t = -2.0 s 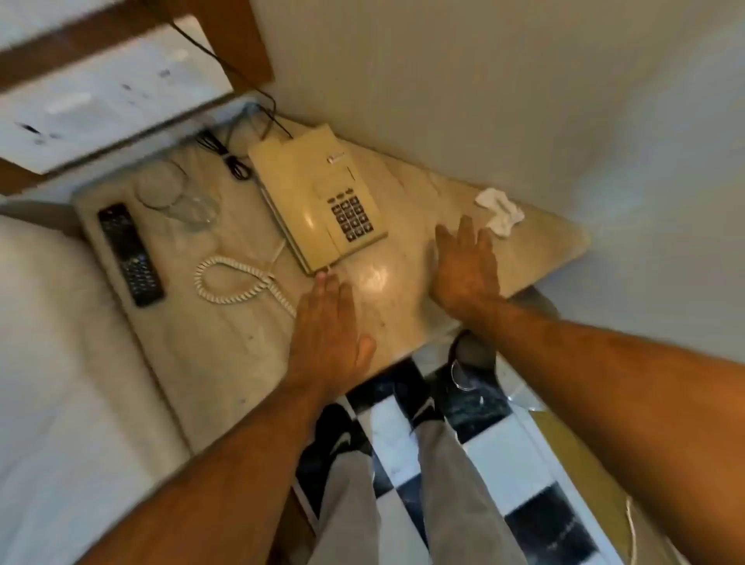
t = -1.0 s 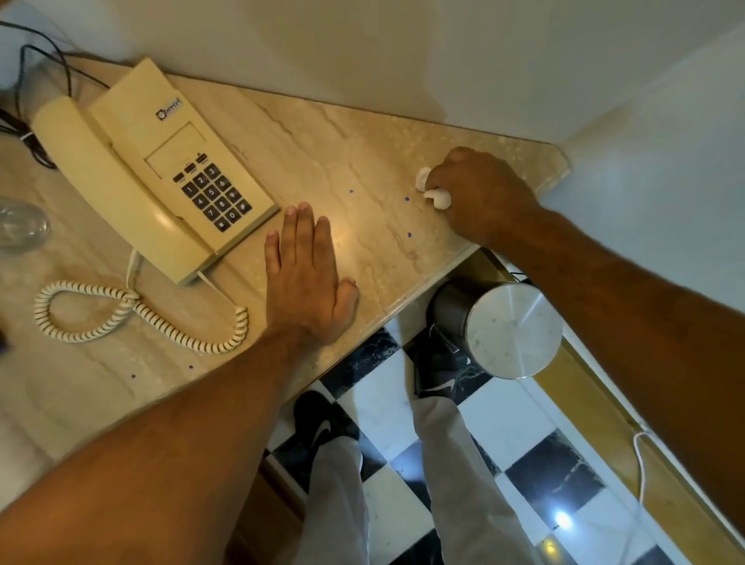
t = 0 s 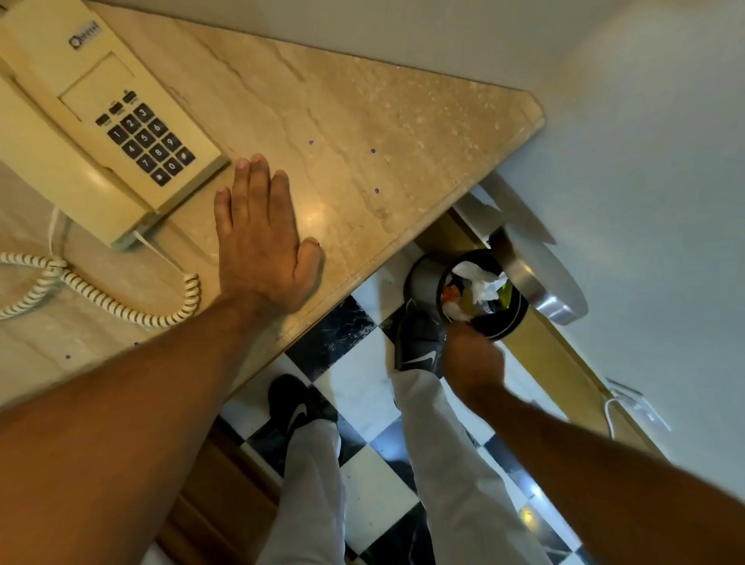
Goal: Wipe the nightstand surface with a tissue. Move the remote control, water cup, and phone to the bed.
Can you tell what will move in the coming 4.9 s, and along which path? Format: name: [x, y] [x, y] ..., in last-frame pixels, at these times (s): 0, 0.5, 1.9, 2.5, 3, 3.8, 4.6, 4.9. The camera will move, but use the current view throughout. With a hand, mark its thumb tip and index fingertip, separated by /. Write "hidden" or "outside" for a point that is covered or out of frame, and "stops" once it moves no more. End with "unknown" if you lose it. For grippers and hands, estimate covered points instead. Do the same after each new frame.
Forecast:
beige corded telephone: [93, 122] [93, 122] [93, 122] [93, 122] [93, 122] [93, 122] [85, 120] outside
left hand: [307, 243]/[274, 177] [207, 281]/[158, 218] outside outside outside outside outside outside
right hand: [458, 343]/[450, 324] [284, 345]/[281, 340] [47, 367]/[49, 299] [45, 368]/[47, 300] [47, 368]/[46, 300] [51, 367]/[45, 299] [48, 36]/[158, 74] outside/[47, 197]

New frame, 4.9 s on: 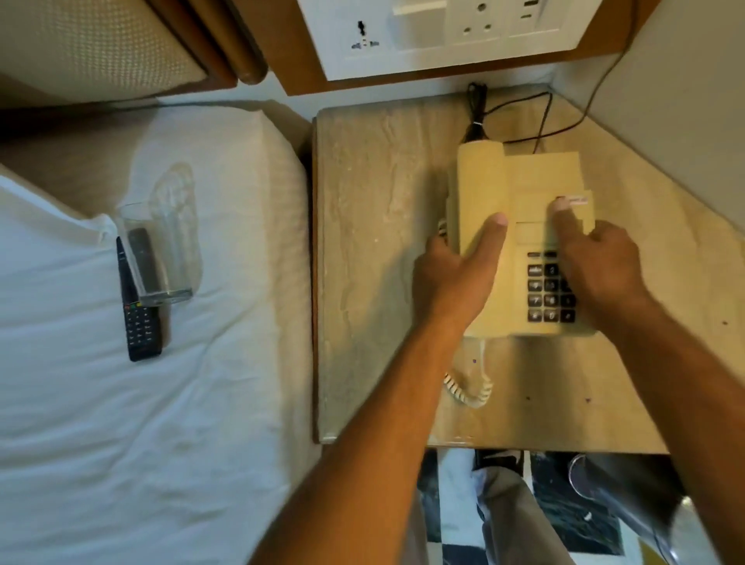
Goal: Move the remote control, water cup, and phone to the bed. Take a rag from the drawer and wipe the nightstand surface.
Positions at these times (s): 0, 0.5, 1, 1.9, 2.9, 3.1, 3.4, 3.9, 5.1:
beige corded telephone: [521, 241] [187, 417] [190, 405] [216, 410] stops
wooden drawer: hidden hidden hidden hidden [472, 524] [472, 524] [472, 524] [472, 524] [476, 473]
red rag: hidden hidden hidden hidden [463, 513] [456, 507] [451, 514] [617, 366] [618, 330]
left hand: [483, 226]/[453, 246] [147, 404]/[159, 416] [113, 395]/[96, 400] [424, 344]/[410, 300] [422, 340]/[398, 291] stops
right hand: [539, 208]/[537, 249] [212, 382]/[245, 397] [218, 395]/[252, 386] [475, 472]/[475, 444] outside [492, 520]/[528, 478] [487, 521]/[492, 504] [684, 368]/[679, 342] [484, 465]/[474, 408]

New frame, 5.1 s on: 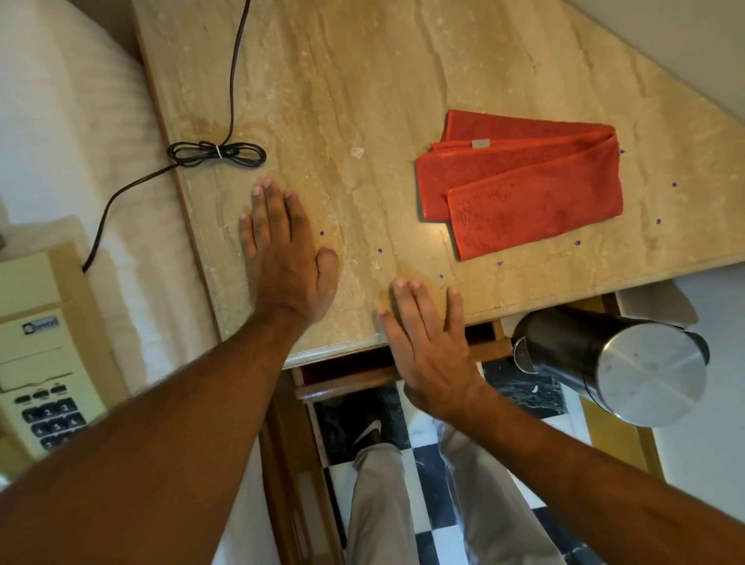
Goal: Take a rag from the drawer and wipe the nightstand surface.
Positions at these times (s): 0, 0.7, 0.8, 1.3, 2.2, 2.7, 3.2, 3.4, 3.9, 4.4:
red rag: [521, 183] [525, 208] [549, 251] [610, 197] [549, 267] [505, 105] [440, 61] [453, 237] [451, 269] [416, 277]
left hand: [322, 246]/[283, 193] [381, 246]/[354, 183] [392, 244]/[370, 179] [389, 240]/[366, 177] [360, 238]/[329, 179] [353, 237]/[326, 176] [350, 234]/[326, 175] [349, 225]/[325, 174] [349, 226]/[328, 179] [433, 301]/[428, 254]
right hand: [414, 358]/[393, 303] [485, 237]/[492, 182] [505, 271]/[504, 214] [576, 213]/[588, 154] [502, 291]/[502, 232] [449, 159]/[469, 94] [386, 90]/[404, 27] [403, 265]/[413, 200] [458, 80]/[475, 35] [451, 82]/[467, 31]

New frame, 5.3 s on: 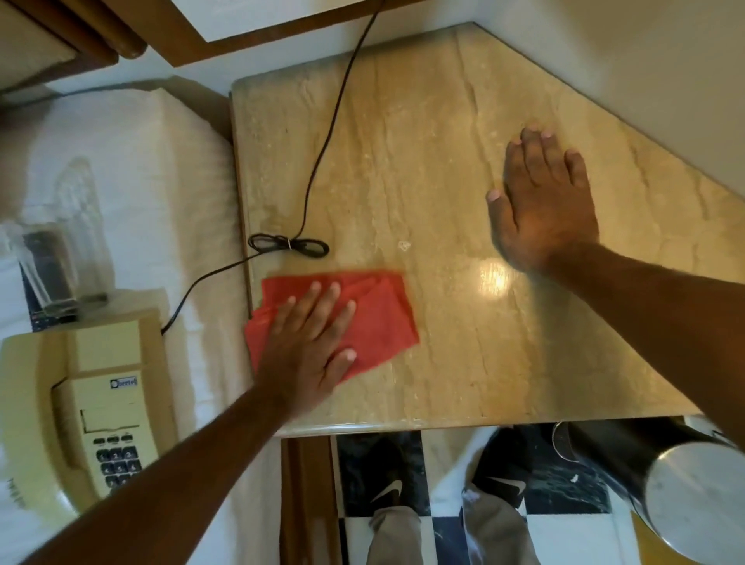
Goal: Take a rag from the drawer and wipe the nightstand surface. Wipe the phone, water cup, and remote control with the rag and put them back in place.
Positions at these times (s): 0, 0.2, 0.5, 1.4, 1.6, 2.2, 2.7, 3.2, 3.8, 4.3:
beige corded telephone: [84, 417] [84, 417] [84, 417] [84, 417] [84, 417] [84, 417] [84, 417] [111, 415] [234, 335] [482, 172]
red rag: [332, 326] [335, 263] [338, 365] [418, 305] [430, 316] [461, 322] [464, 321] [462, 319] [473, 321] [667, 250]
left hand: [352, 339]/[347, 293] [361, 271]/[336, 235] [356, 395]/[354, 346] [436, 343]/[435, 291] [458, 354]/[459, 302] [321, 318]/[293, 279] [127, 345]/[48, 309] [53, 431]/[81, 412] [195, 365]/[217, 307] [465, 152]/[458, 149]
right hand: [499, 190]/[521, 142] [500, 190]/[523, 141] [499, 190]/[522, 143] [496, 191]/[522, 143] [498, 196]/[521, 146] [453, 224]/[476, 191] [384, 322]/[426, 258] [383, 322]/[422, 258] [428, 358]/[428, 285] [635, 241]/[636, 209]

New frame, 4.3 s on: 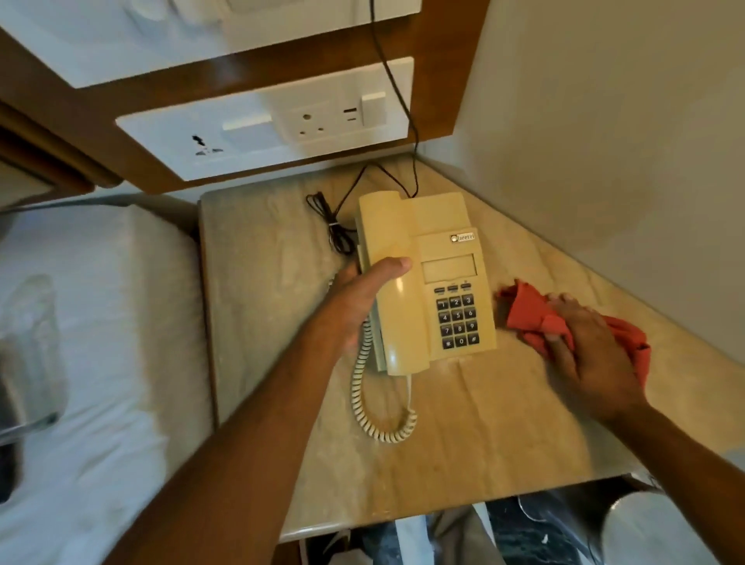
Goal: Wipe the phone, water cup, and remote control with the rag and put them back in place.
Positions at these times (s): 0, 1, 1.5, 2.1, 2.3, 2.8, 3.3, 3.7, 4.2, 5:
clear drinking glass: [23, 382] [23, 382] [23, 382] [23, 382] [23, 382] [14, 352] [97, 373] [264, 373] [284, 335] [259, 231]
beige corded telephone: [425, 280] [443, 275] [444, 274] [451, 269] [459, 267] stops
red rag: [576, 331] [485, 304] [477, 302] [497, 269] [443, 281] [336, 359] [316, 340] [285, 390] [318, 404] [334, 381]
left hand: [409, 269]/[404, 259] [418, 265]/[406, 262] [414, 267]/[413, 270] [418, 267]/[394, 257] [333, 302]/[317, 280] [39, 380]/outside [105, 398]/[114, 383] [264, 350]/[289, 359] [286, 342]/[307, 344] [283, 263]/[241, 222]
right hand: [550, 329]/[548, 299] [463, 313]/[454, 279] [448, 316]/[439, 277] [479, 259]/[489, 229] [427, 280]/[431, 244] [286, 382]/[295, 343] [300, 331]/[298, 312] [286, 417]/[276, 370] [327, 417]/[318, 372] [302, 420]/[289, 387]

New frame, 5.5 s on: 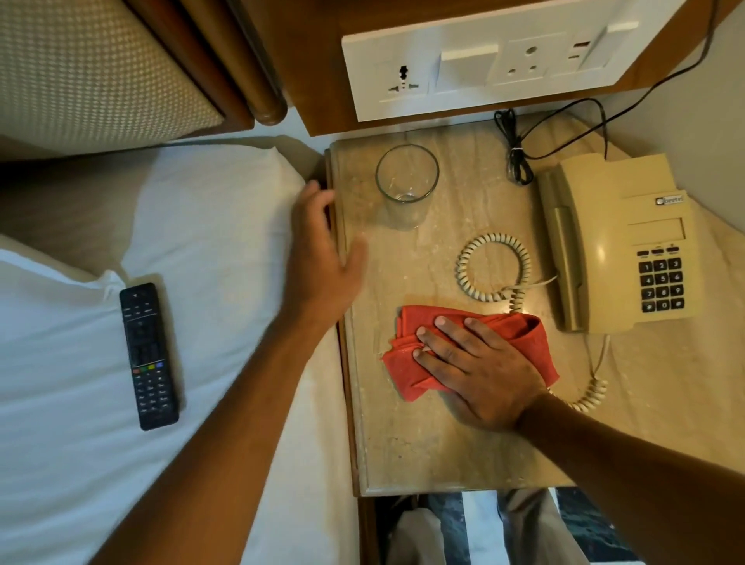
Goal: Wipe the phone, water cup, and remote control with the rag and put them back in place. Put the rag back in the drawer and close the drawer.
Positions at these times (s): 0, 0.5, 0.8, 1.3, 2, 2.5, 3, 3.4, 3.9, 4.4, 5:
black remote control: [149, 356] [271, 339] [418, 342] [454, 354] [368, 274] [369, 268] [373, 280] stops
wooden drawer: hidden hidden hidden hidden hidden hidden hidden hidden [506, 471] [514, 519] [518, 524]
red rag: [469, 347] [471, 345] [477, 302] [496, 317] [501, 343] [499, 338] [513, 348] [636, 463] [650, 449] [642, 444] [508, 516]
left hand: [336, 244]/[298, 206] [249, 319]/[284, 338] [402, 318]/[439, 327] [438, 328]/[475, 324] [385, 279]/[339, 274] [384, 284]/[328, 268] [479, 525]/[480, 523] [521, 468]/[521, 455] [518, 472]/[525, 477] [537, 563]/outside outside
right hand: [440, 383]/[422, 346] [435, 369]/[425, 337] [463, 298]/[454, 271] [477, 314]/[457, 284] [469, 389]/[451, 343] [463, 380]/[446, 331] [499, 353]/[491, 328] [643, 467]/[630, 434] [653, 461]/[633, 424] [625, 461]/[624, 428] [533, 514]/[504, 474]

